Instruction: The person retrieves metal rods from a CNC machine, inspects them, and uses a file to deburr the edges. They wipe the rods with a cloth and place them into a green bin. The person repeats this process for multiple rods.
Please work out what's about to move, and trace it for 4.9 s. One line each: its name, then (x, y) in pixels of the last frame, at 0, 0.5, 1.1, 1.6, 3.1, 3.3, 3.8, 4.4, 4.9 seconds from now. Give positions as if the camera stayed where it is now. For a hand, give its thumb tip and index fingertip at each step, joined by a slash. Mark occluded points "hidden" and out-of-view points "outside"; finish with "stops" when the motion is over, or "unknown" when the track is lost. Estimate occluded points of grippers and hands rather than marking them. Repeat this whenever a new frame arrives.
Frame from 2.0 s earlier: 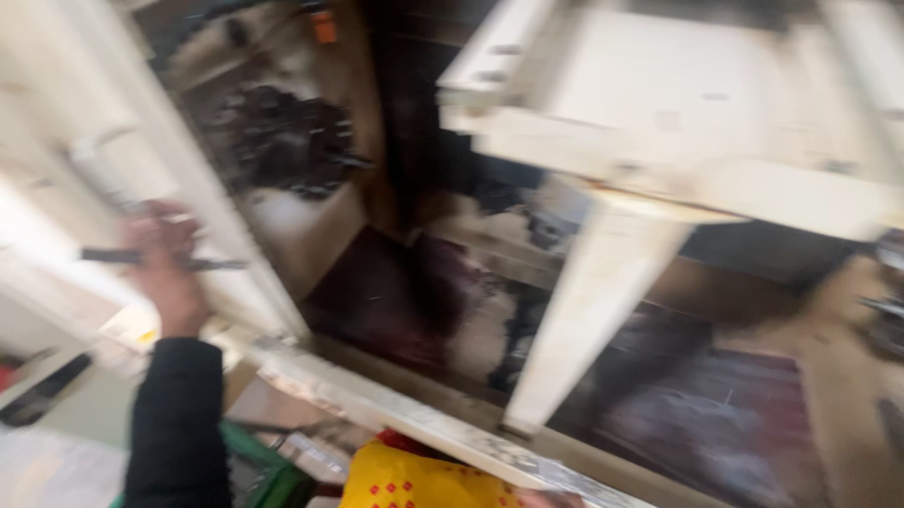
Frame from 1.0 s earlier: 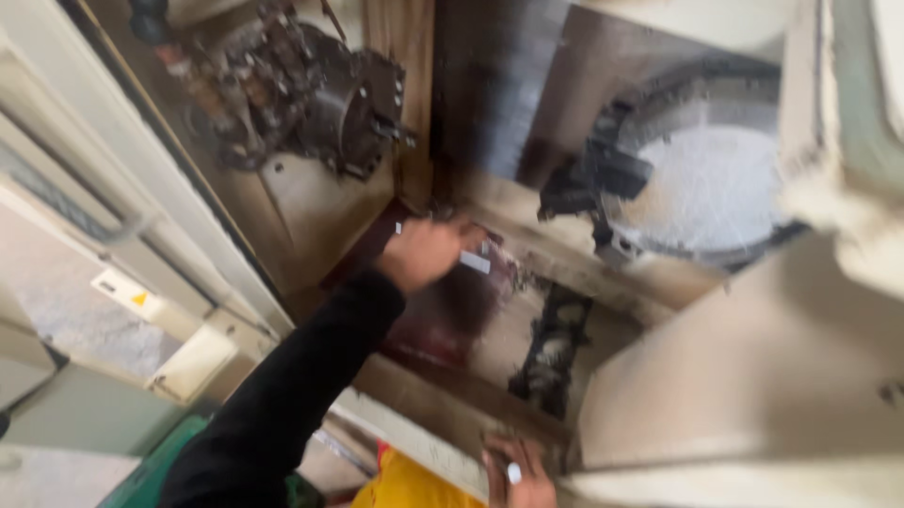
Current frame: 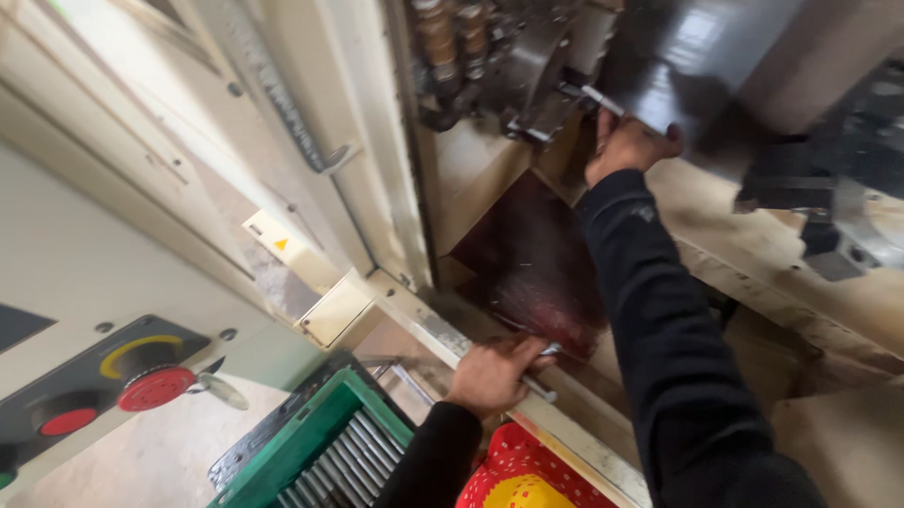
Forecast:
steel rod: (535, 387) (538, 388) (539, 390) (538, 393) outside outside outside outside outside
steel rod: (547, 350) (547, 350) (547, 350) (544, 350) outside outside outside outside outside
left hand: (540, 369)/(544, 346) (533, 377)/(547, 345) (536, 382)/(548, 349) (539, 380)/(551, 346) outside outside outside outside outside
right hand: (633, 113)/(680, 121) (620, 109)/(670, 97) (601, 85)/(638, 78) (583, 91)/(574, 94) outside outside outside outside outside

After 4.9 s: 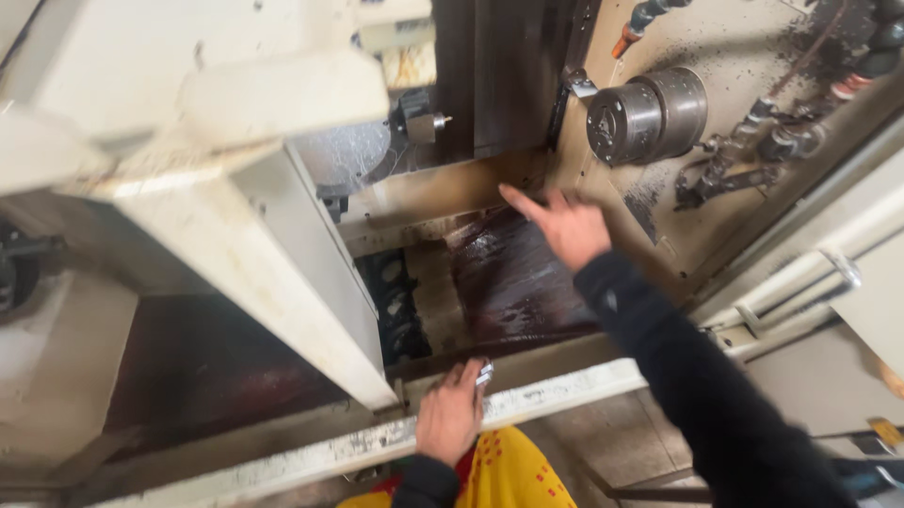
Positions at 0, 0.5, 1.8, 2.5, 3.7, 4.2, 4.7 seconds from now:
steel rod: (585, 229) (597, 128) hidden (587, 131) (587, 131) hidden hidden
steel rod: (482, 375) (477, 389) (477, 394) (485, 386) (499, 363) (453, 410) outside
steel rod: (484, 381) (482, 385) (483, 387) (485, 384) (493, 374) (444, 409) outside
sliding machine door with steel handle: (833, 275) (833, 275) (833, 275) (833, 275) (833, 275) (635, 318) (474, 319)
left hand: (479, 387)/(478, 364) (473, 404)/(473, 378) (474, 410)/(477, 378) (480, 404)/(478, 376) (493, 384)/(489, 361) (452, 401)/(451, 383) outside
right hand: (555, 220)/(511, 190) (557, 154)/(519, 145) unknown

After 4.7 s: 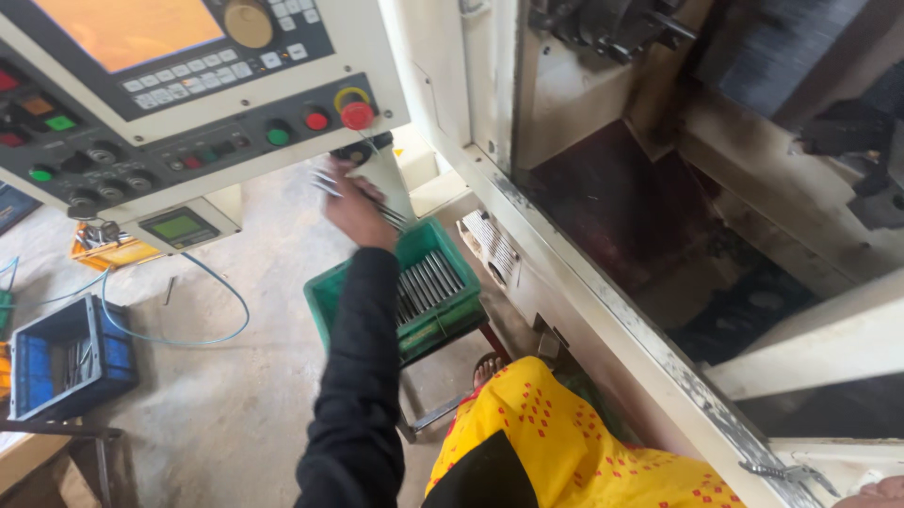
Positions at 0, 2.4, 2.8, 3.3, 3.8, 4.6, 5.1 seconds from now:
steel rod: (353, 202) (833, 289) (623, 352) (634, 444) (636, 453) (605, 417) (608, 445)
steel rod: (360, 195) (862, 282) (635, 353) (647, 457) (648, 475) (599, 489) outside
sliding machine door with windows and warning labels: (459, 71) (716, 66) (714, 271) stops
sliding machine door with steel handle: (855, 466) hidden outside outside stops
left hand: (335, 165)/(354, 172) (837, 312)/(889, 294) (659, 335)/(664, 316) (626, 447)/(653, 441) (633, 468)/(667, 472) (595, 404)/(615, 410) (591, 431)/(630, 447)

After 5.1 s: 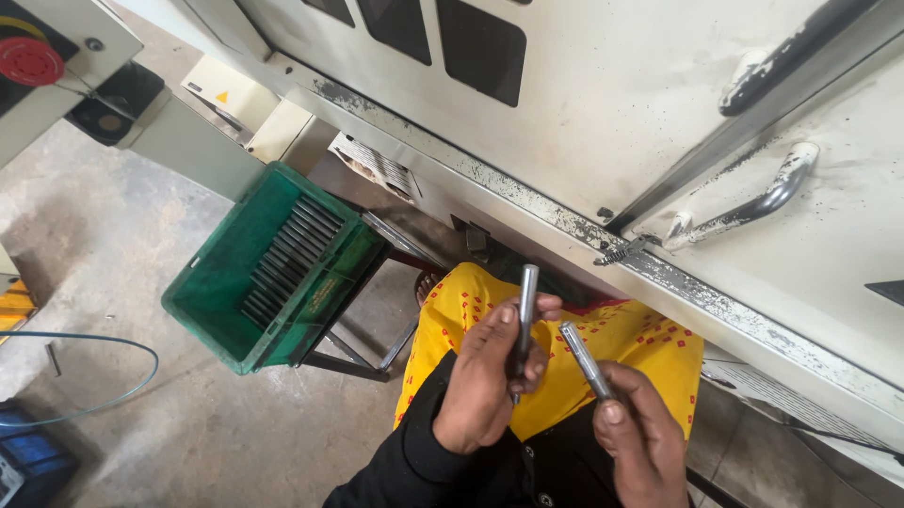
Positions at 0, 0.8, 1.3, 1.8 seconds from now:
steel rod: (525, 313) (538, 341) (538, 343) (547, 350)
steel rod: (586, 363) (579, 377) (578, 377) (579, 385)
left hand: (505, 308)/(546, 306) (519, 330)/(566, 332) (518, 332)/(568, 335) (531, 353)/(584, 346)
right hand: (609, 405)/(598, 369) (606, 418)/(592, 377) (607, 418)/(593, 377) (603, 427)/(591, 385)

